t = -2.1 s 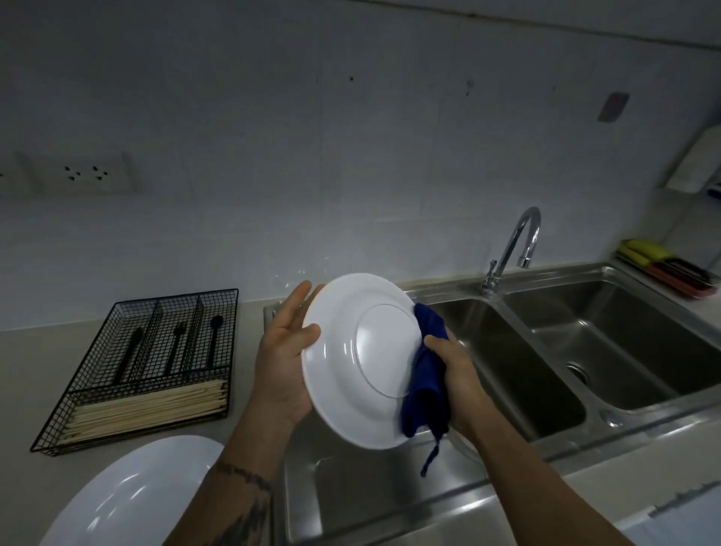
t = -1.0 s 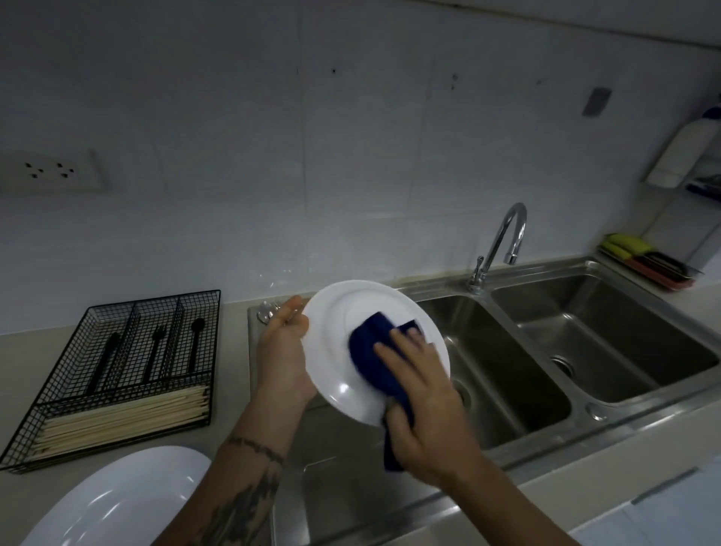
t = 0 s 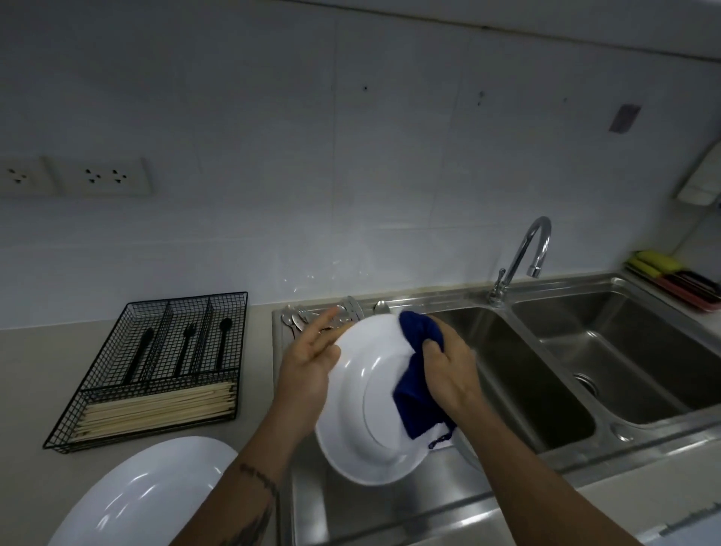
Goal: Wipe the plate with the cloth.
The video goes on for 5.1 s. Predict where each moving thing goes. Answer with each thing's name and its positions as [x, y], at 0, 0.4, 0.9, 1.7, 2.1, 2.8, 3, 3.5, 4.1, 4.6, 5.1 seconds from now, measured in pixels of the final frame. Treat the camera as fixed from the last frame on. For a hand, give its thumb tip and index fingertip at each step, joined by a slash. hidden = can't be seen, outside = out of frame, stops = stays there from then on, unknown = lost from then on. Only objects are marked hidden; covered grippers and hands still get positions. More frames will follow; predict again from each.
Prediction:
white plate: [380, 400] [357, 400] [343, 353] [363, 406] [257, 463] outside outside outside [165, 538] outside outside
white plate: [146, 501] [146, 501] [146, 501] [146, 501] [146, 501] [146, 501] [146, 501] [146, 501] [146, 501] [146, 501] outside
blue cloth: [419, 381] [404, 379] [366, 384] [335, 436] [244, 468] [226, 505] [228, 503] [235, 508] [315, 484] [336, 459] [336, 459]
left hand: [337, 352]/[339, 309] [335, 341]/[344, 315] [315, 346]/[282, 316] [280, 404]/[261, 364] [153, 464]/[128, 420] outside/[20, 531] outside/[29, 532] outside/[48, 542] outside/[59, 537] outside outside
right hand: [429, 343]/[416, 317] [406, 344]/[394, 328] [405, 393]/[381, 356] [336, 447]/[315, 376] [237, 496]/[200, 439] [206, 530]/[170, 489] [211, 536]/[176, 490] [217, 539]/[186, 487] [278, 505]/[277, 443] [223, 476]/[234, 436] [211, 481]/[231, 437]

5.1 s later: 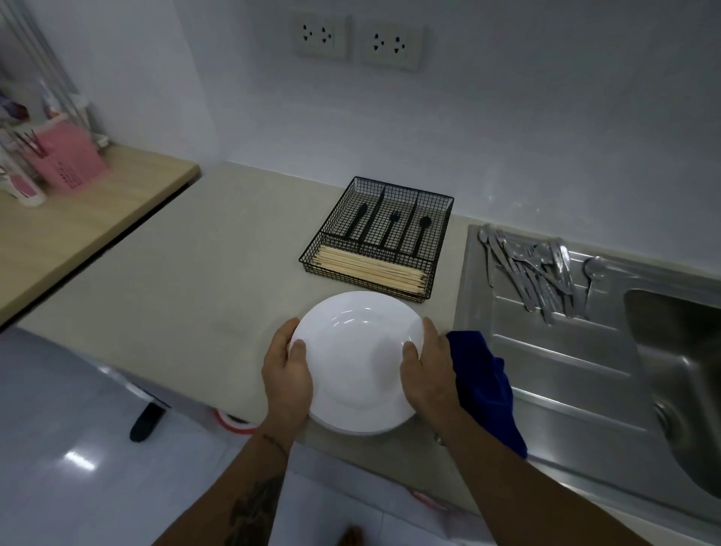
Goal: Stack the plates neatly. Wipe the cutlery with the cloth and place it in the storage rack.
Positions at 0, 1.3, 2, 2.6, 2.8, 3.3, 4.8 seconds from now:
white plate: [358, 360] [204, 238] [261, 212] [279, 198] [280, 197] [280, 190] [280, 190]
white plate: [358, 432] [172, 279] [242, 246] [264, 232] [266, 232] [273, 219] [273, 219]
left hand: [299, 341]/[297, 323] [147, 197]/[160, 190] [222, 182]/[230, 179] [240, 173]/[247, 169] [240, 171]/[248, 168] [232, 164]/[238, 156] [459, 320]/[471, 307]
right hand: [409, 340]/[427, 315] [236, 222]/[262, 207] [285, 193]/[306, 188] [303, 184]/[320, 176] [303, 182]/[321, 175] [298, 183]/[316, 174] [514, 388]/[517, 355]

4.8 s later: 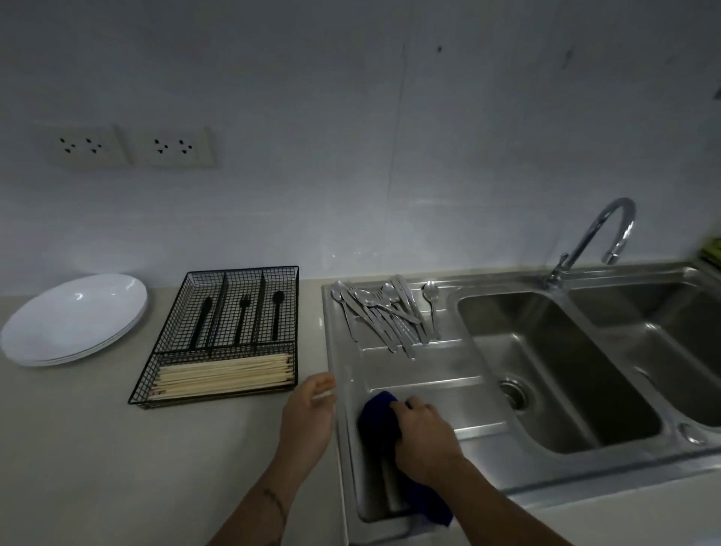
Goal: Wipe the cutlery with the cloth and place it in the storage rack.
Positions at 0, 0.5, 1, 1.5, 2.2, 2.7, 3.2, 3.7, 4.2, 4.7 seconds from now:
blue cloth: [389, 439] [427, 390] [438, 375] [443, 369] [444, 372] [446, 369] [426, 360] [421, 353] [423, 350] [455, 346]
metal spoon: [388, 308] [388, 308] [388, 308] [397, 312] [379, 306] [375, 313] [399, 360] [395, 354] [398, 355] [408, 348]
left hand: [330, 397]/[337, 378] [353, 362]/[361, 343] [391, 355]/[398, 337] [397, 313]/[405, 317] [402, 320]/[400, 317] [385, 320]/[394, 324] [392, 370]/[407, 351] [389, 365]/[401, 343] [393, 364]/[406, 352] [395, 362]/[404, 356]
right hand: [399, 441]/[394, 404] [440, 387]/[432, 357] [458, 365]/[448, 339] [451, 364]/[451, 339] [449, 364]/[448, 339] [456, 361]/[450, 330] [445, 370]/[437, 334] [442, 382]/[430, 344] [444, 385]/[431, 341] [472, 360]/[469, 322]

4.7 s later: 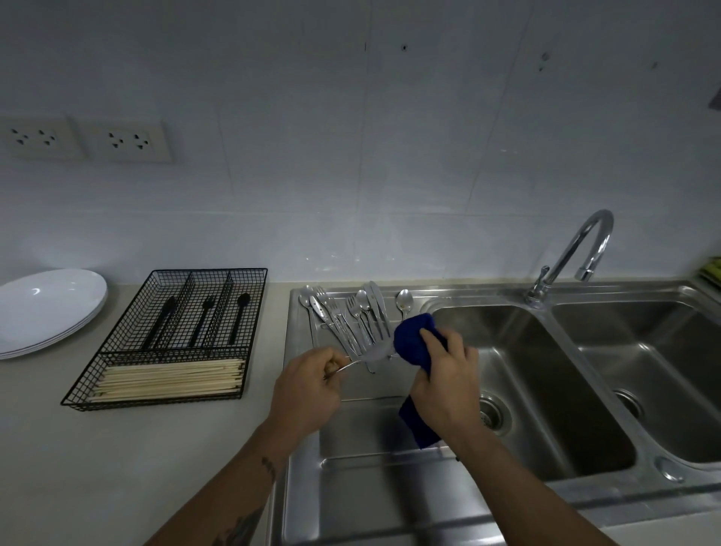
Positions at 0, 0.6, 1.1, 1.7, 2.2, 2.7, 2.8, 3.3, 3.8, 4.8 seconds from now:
blue cloth: [415, 360] [402, 375] [415, 389] [423, 398] [422, 379] [426, 379] [417, 376] [427, 361] [419, 371] [372, 373]
metal spoon: [360, 360] [372, 377] [380, 374] [368, 363] [379, 357] [391, 372] [388, 370] [403, 364] [395, 369] [336, 340]
left hand: [339, 375]/[348, 369] [364, 379]/[372, 386] [373, 384]/[375, 387] [368, 358]/[370, 358] [363, 355]/[369, 352] [367, 376]/[375, 361] [372, 377]/[380, 364] [385, 359]/[393, 366] [383, 355]/[391, 358] [307, 329]/[320, 325]
right hand: [424, 378]/[424, 336] [420, 400]/[403, 351] [430, 389]/[415, 345] [436, 397]/[428, 353] [433, 419]/[427, 367] [443, 417]/[432, 367] [433, 411]/[423, 365] [446, 389]/[436, 350] [439, 411]/[427, 355] [385, 385]/[373, 355]

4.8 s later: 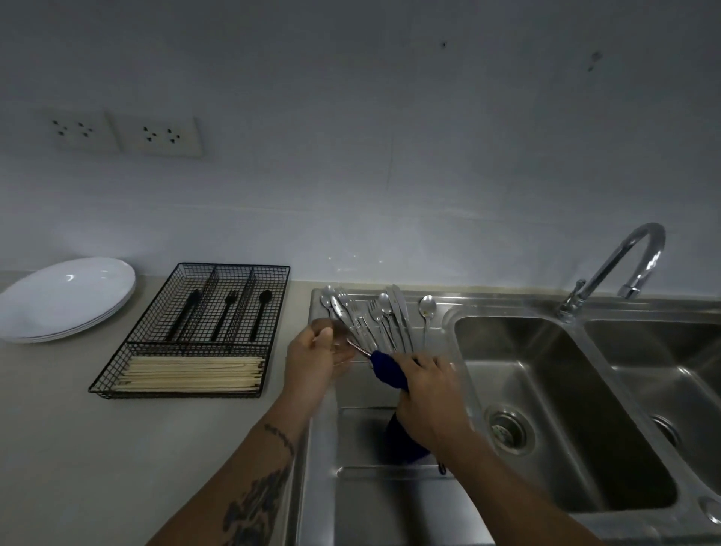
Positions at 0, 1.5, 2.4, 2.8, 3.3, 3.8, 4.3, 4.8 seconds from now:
blue cloth: [392, 383] [375, 365] [384, 379] [387, 410] [380, 343] [390, 334] [397, 353] [426, 374]
metal spoon: [356, 347] [265, 311] stops
metal spoon: [328, 307] [325, 306] [305, 318] [305, 324] [341, 318] [365, 336] [366, 350] [378, 359]
left hand: [327, 333]/[341, 330] [330, 315]/[328, 323] [308, 338]/[296, 333] [304, 346]/[296, 338] [320, 326]/[331, 321] [359, 335]/[362, 336] [353, 349]/[365, 353] [363, 360]/[369, 371]
right hand: [404, 396]/[393, 363] [387, 361]/[370, 332] [396, 376]/[383, 352] [403, 412]/[387, 386] [392, 340]/[380, 313] [404, 369]/[397, 329] [413, 373]/[404, 330] [447, 380]/[425, 335]

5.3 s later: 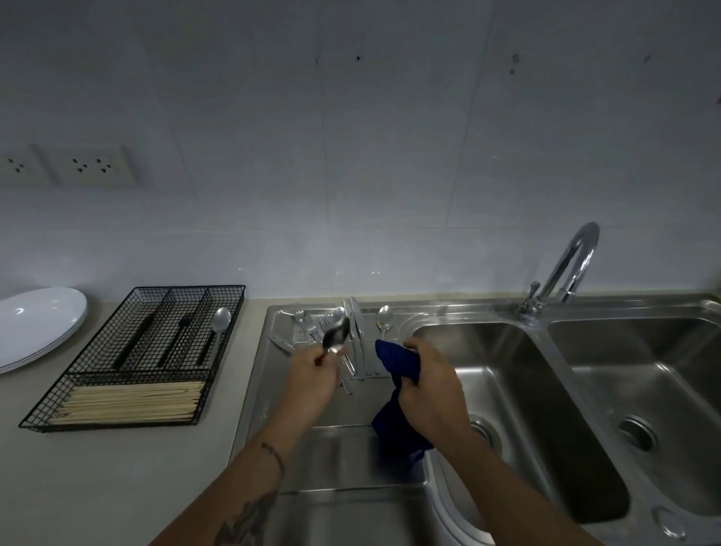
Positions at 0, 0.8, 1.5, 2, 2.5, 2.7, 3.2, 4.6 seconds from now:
blue cloth: [397, 394] [358, 372] [289, 366] [308, 361] [272, 369] [255, 378] [279, 389] [421, 389]
metal spoon: [333, 343] [320, 362] [268, 364] [273, 354] [236, 345] [214, 342] [203, 325] [218, 336]
left hand: [333, 357]/[346, 359] [303, 361]/[307, 350] [257, 352]/[265, 354] [244, 349]/[257, 348] [208, 341]/[217, 333] [191, 329]/[201, 323] [212, 302]/[204, 320] [384, 349]/[384, 349]
right hand: [409, 382]/[399, 347] [366, 407]/[363, 362] [299, 407]/[296, 351] [323, 400]/[316, 347] [280, 394]/[277, 350] [266, 406]/[260, 364] [286, 401]/[282, 363] [434, 397]/[423, 364]

